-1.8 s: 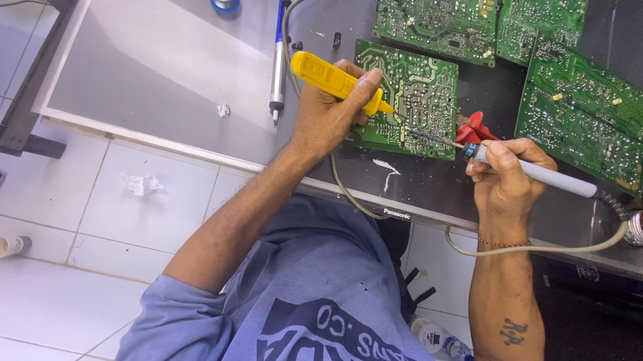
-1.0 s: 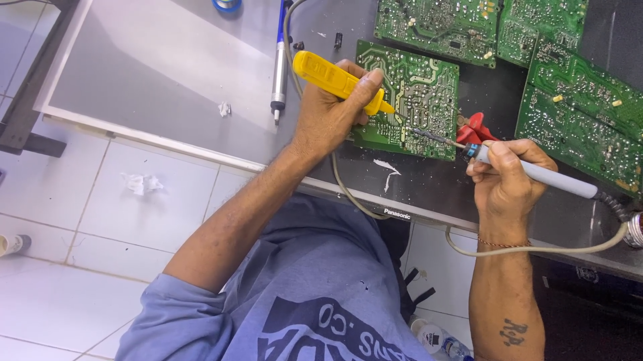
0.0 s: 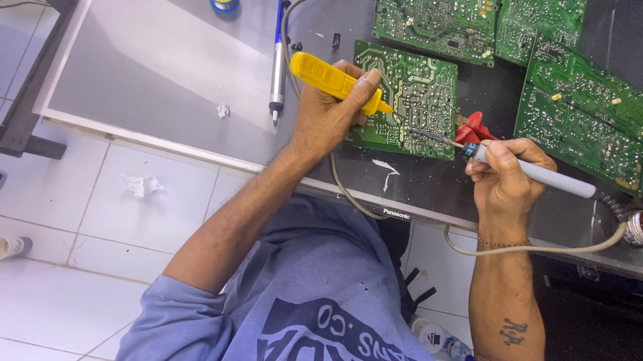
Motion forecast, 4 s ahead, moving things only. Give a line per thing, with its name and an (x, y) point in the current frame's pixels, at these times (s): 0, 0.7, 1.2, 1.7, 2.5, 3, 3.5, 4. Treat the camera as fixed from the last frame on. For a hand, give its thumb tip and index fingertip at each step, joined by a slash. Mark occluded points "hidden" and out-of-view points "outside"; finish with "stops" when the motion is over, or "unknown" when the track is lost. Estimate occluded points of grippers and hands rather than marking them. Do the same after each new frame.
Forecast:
yellow solder wire dispenser: (340, 83) (334, 81) (318, 84) (288, 88) (319, 84) (323, 74) (335, 33) (322, 61)
gray soldering iron: (508, 162) (506, 170) (480, 177) (464, 175) (504, 169) (499, 153) (501, 114) (497, 131)
small square green circuit board: (404, 100) (404, 100) (404, 100) (374, 98) (378, 98) (380, 98) (386, 91) (388, 92)
left hand: (374, 79)/(370, 92) (370, 77)/(367, 94) (354, 78)/(350, 99) (326, 83)/(326, 101) (361, 81)/(356, 89) (362, 75)/(356, 83) (373, 37)/(367, 50) (362, 62)/(356, 71)
right hand: (491, 145)/(485, 150) (503, 155)/(498, 149) (487, 164)/(478, 161) (472, 167)/(465, 163) (505, 154)/(495, 157) (480, 141)/(479, 137) (485, 105)/(485, 97) (478, 118)/(474, 116)

